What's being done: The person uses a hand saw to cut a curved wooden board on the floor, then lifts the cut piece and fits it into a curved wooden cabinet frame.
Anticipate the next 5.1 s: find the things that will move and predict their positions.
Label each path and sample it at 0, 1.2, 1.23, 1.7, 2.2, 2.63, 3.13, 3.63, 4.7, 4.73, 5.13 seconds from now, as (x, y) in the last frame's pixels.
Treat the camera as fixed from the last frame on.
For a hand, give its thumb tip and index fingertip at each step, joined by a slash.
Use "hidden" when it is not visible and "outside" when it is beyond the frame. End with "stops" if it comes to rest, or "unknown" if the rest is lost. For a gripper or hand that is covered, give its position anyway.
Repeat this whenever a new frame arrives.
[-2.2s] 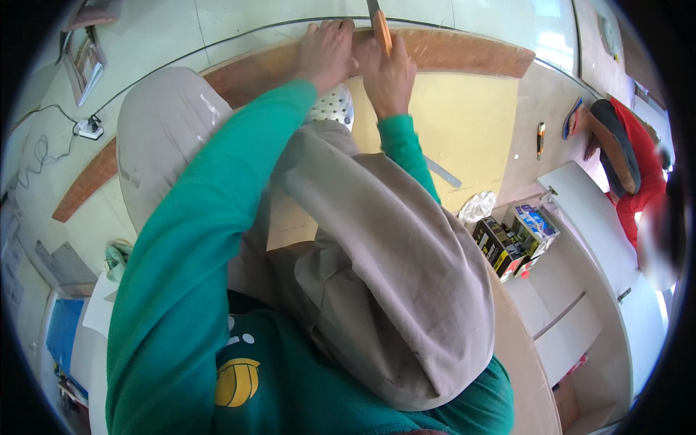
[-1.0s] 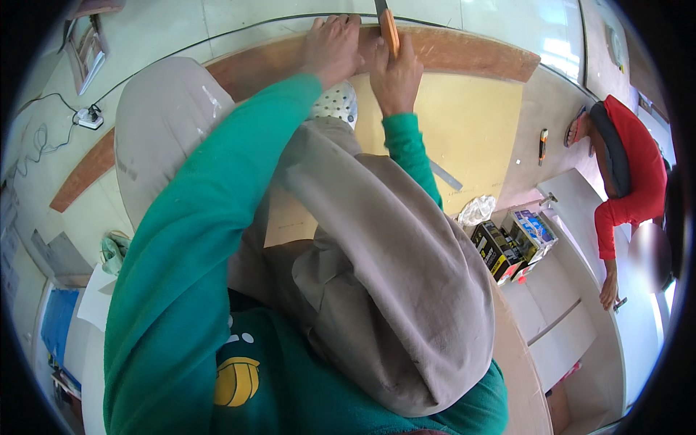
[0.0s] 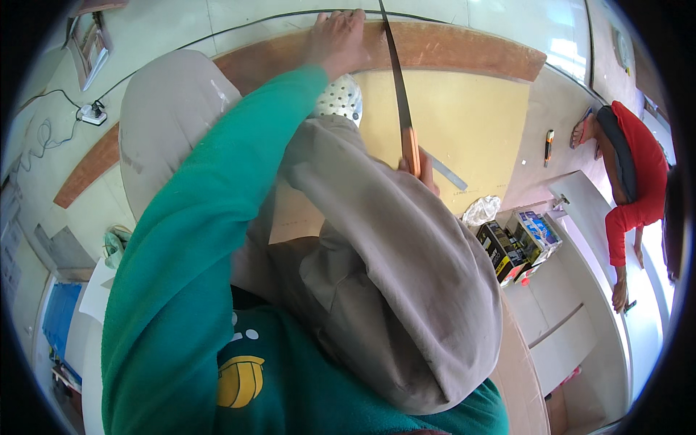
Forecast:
hand saw with wooden handle: (400, 92) (402, 93) (400, 76) (407, 104) (395, 55) (386, 1) (397, 62) (387, 15) (385, 11) (386, 8) (402, 87)
right hand: (403, 152)/(413, 140) (405, 149)/(411, 140) (402, 131)/(409, 123) (408, 169)/(418, 156) (399, 130)/(411, 119) (388, 47)/(399, 47) (401, 123)/(409, 115) (392, 70)/(401, 64) (389, 50)/(398, 52) (390, 54)/(400, 55) (404, 144)/(413, 137)

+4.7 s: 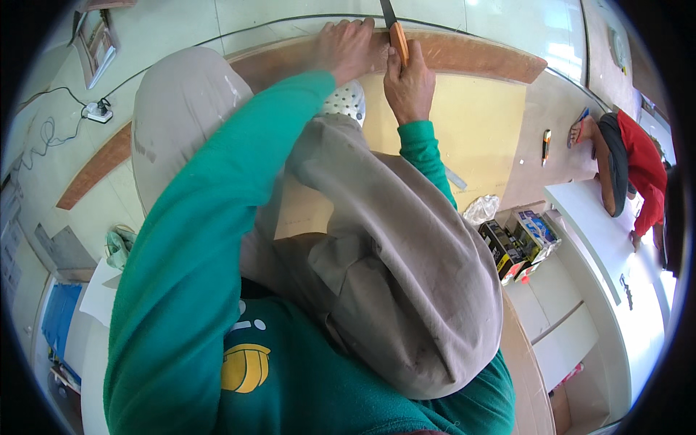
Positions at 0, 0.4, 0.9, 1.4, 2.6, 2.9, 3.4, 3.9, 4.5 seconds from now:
hand saw with wooden handle: (388, 13) (404, 89) (409, 113) (403, 81) (403, 82) (390, 22) (406, 91) (410, 117) (409, 117)
right hand: (393, 56)/(402, 58) (406, 143)/(415, 136) (412, 166)/(417, 160) (406, 143)/(415, 136) (407, 135)/(413, 135) (394, 70)/(404, 67) (406, 142)/(415, 140) (409, 168)/(415, 162) (408, 166)/(418, 164)

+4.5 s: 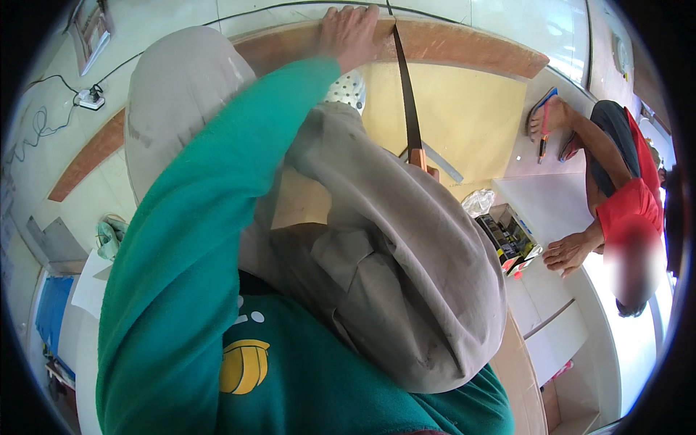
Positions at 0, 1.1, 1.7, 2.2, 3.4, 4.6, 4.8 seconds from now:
hand saw with wooden handle: (410, 109) (404, 60) (400, 49) (395, 21) (394, 9) (393, 15) (406, 85)
right hand: (407, 157)/(416, 156) (409, 122)/(417, 123) (402, 112)/(411, 113) (397, 76)/(408, 78) (394, 53)/(405, 54) (393, 58)/(404, 61) (408, 146)/(415, 146)

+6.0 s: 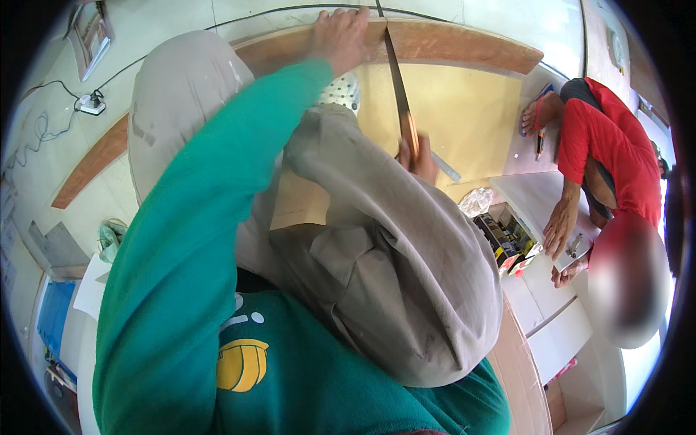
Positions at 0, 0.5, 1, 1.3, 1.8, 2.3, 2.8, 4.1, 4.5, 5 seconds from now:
hand saw with wooden handle: (398, 83) (390, 41) (386, 21) (402, 111) (398, 92) (389, 42) (386, 20) (389, 38) (388, 39) (399, 101)
left hand: (366, 51)/(360, 22) (368, 49)/(361, 17) (365, 51)/(361, 22) (365, 48)/(358, 15) (371, 45)/(363, 4) (369, 45)/(360, 10) stops
right hand: (402, 141)/(409, 138) (392, 96)/(402, 94) (386, 64)/(397, 64) (400, 152)/(407, 148) (399, 146)/(406, 143) (391, 94)/(400, 92) (386, 62)/(396, 65) (391, 92)/(400, 91) (390, 85)/(398, 83) (396, 136)/(402, 131)

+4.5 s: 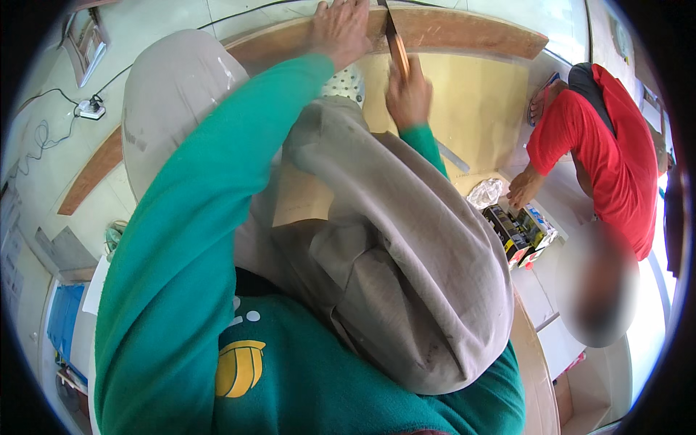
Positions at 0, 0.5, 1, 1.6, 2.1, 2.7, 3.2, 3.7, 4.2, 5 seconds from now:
hand saw with wooden handle: (390, 28) (404, 91) (407, 107) (409, 108) (398, 68) (397, 63) (390, 24) (390, 31) (396, 60) (390, 29)
right hand: (394, 75)/(403, 74) (403, 127)/(408, 122) (407, 154)/(413, 152) (409, 154)/(414, 151) (402, 123)/(409, 119) (401, 115)/(407, 113) (392, 67)/(401, 67) (389, 67)/(397, 66) (395, 92)/(402, 89) (392, 70)/(399, 69)

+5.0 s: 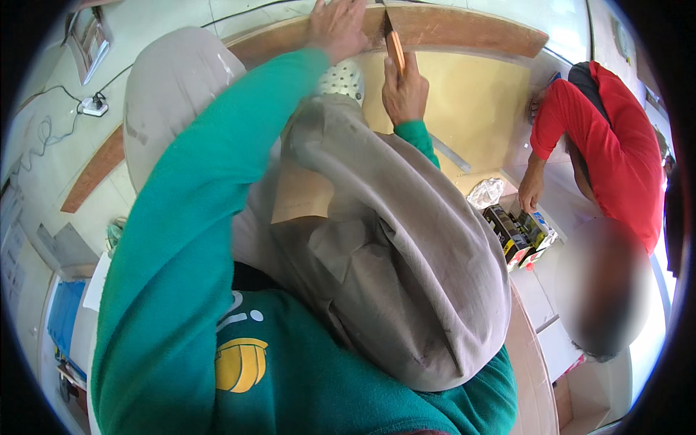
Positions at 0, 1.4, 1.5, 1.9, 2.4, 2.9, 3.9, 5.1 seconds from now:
hand saw with wooden handle: (389, 27) (405, 111) (405, 112) (391, 49) (389, 23) (389, 34) (404, 95) (400, 90)
right hand: (391, 68)/(398, 67) (404, 146)/(410, 142) (403, 140)/(409, 135) (393, 94)/(400, 88) (388, 54)/(396, 51) (390, 76)/(398, 74) (408, 135)/(412, 136) (404, 140)/(409, 136)

